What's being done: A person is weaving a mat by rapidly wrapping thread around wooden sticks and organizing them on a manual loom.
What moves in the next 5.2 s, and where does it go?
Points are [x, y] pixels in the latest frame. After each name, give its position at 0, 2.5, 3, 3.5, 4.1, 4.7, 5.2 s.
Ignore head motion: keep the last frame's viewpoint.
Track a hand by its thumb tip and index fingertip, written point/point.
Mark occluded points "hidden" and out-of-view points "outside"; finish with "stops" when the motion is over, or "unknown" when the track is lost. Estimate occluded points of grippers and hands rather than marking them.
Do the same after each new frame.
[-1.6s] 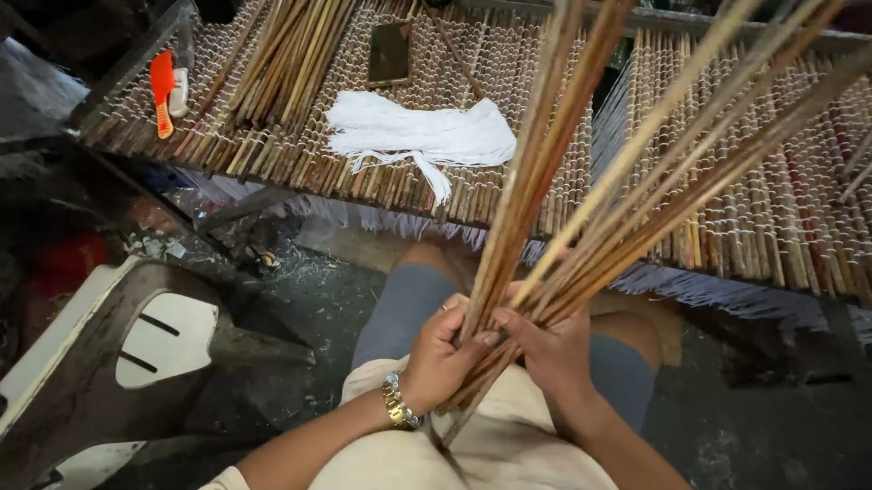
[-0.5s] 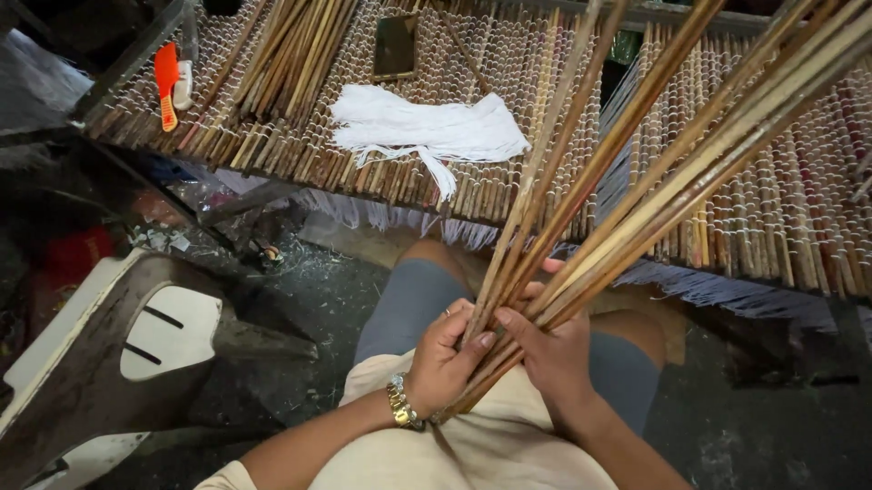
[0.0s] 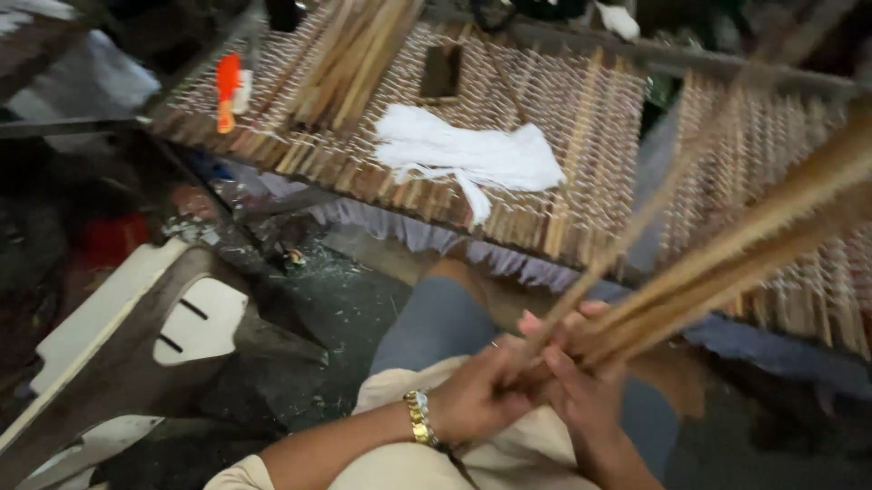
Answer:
bundle of wooden sticks: [702, 265] hidden hidden hidden [828, 239] stops
bundle of wooden sticks: hidden [354, 14] outside [596, 246] [598, 195] [604, 212] [587, 219]
left hand: [530, 402]/[541, 359] [347, 59]/[336, 54] [463, 109]/[460, 119] [542, 352]/[560, 308] [543, 372]/[550, 355] [544, 362]/[559, 345] [531, 357]/[535, 354]

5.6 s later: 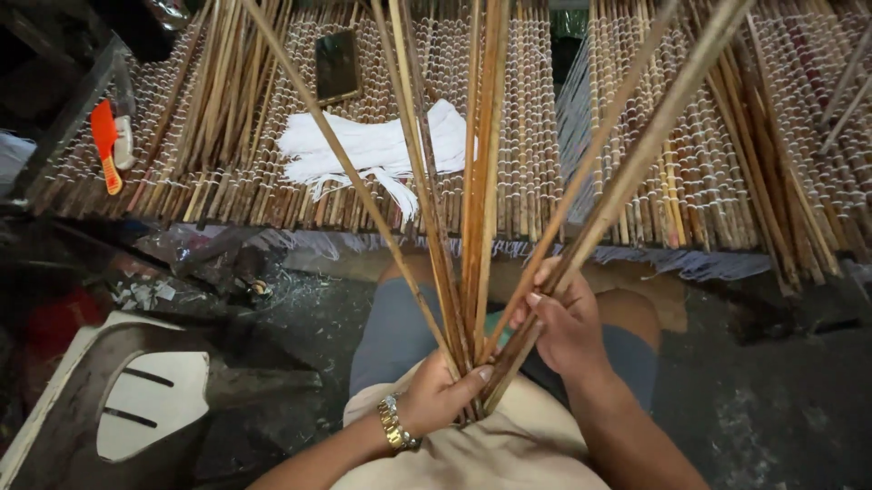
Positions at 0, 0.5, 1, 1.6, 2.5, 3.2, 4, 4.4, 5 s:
bundle of wooden sticks: [504, 211] [551, 209] [588, 208] [627, 195] [638, 231] [820, 78] [768, 104] hidden hidden
bundle of wooden sticks: [234, 84] [234, 84] [234, 84] [234, 84] [234, 84] [237, 51] [233, 25] [167, 5] [508, 189]
left hand: [492, 365]/[503, 352] [500, 365]/[507, 357] [498, 373]/[495, 383] [507, 382]/[513, 379] [511, 376]/[500, 323] [249, 140]/[206, 130] [228, 120]/[207, 114] [194, 107]/[174, 98] [478, 361]/[481, 332]
right hand: [526, 288]/[535, 288] [520, 296]/[533, 274] [520, 305]/[530, 293] [505, 317]/[527, 269] [549, 300]/[587, 243] [803, 182]/[850, 166] [765, 163]/[818, 120] [710, 197]/[754, 147] [483, 297]/[485, 289]

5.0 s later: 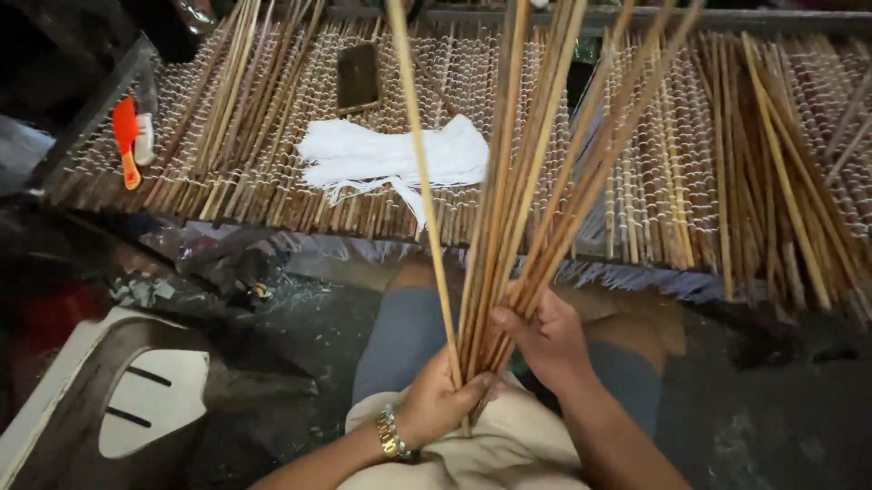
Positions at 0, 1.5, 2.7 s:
bundle of wooden sticks: [531, 204] [499, 238] [589, 237]
left hand: [490, 372]/[492, 344] [480, 382]/[486, 351] [476, 394]/[498, 352]
right hand: [499, 308]/[499, 301] [487, 332]/[493, 333] [487, 351]/[503, 314]

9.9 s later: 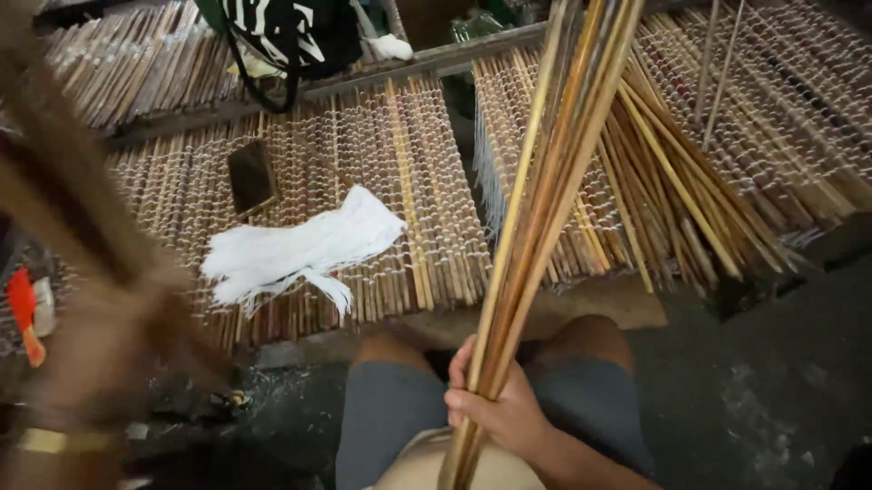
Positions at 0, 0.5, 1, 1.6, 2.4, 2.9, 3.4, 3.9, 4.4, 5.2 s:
bundle of wooden sticks: [545, 204] [501, 239] [557, 224] [635, 120] hidden hidden hidden hidden hidden hidden
bundle of wooden sticks: [75, 204] [486, 238] [542, 224] [623, 122] hidden hidden hidden hidden hidden hidden
stick with white thread bundle: [305, 249] [305, 249] [305, 249] [305, 249] [305, 249] [305, 249] [289, 256] [297, 420] [347, 450] [370, 453]
left hand: [174, 264]/[176, 256] [501, 484]/[472, 418] [543, 450]/[540, 418] [668, 217]/[615, 167] [640, 220]/[598, 185] [346, 309]/[345, 296] [285, 474]/[293, 462] outside/[27, 411] [360, 430]/[352, 402] [348, 434]/[333, 384]
right hand: [443, 393]/[462, 368] [442, 434]/[436, 390] [502, 401]/[522, 351] [615, 191]/[637, 151] [714, 125]/[715, 116] [566, 230]/[551, 211] [378, 235]/[378, 217] [443, 365]/[368, 327] [415, 420]/[382, 392] [440, 426]/[409, 402]

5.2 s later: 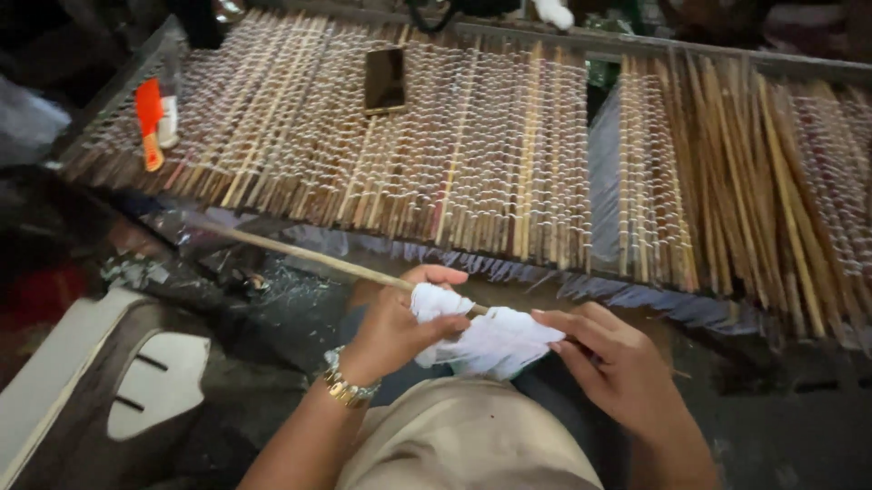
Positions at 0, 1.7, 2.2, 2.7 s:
stick with white thread bundle: [497, 338] outside outside outside
small bunch of white threads: [439, 305] hidden [295, 274] [523, 273]
right hand: [559, 342]/[534, 312] outside [826, 267]/[830, 258] [836, 396]/[789, 385]

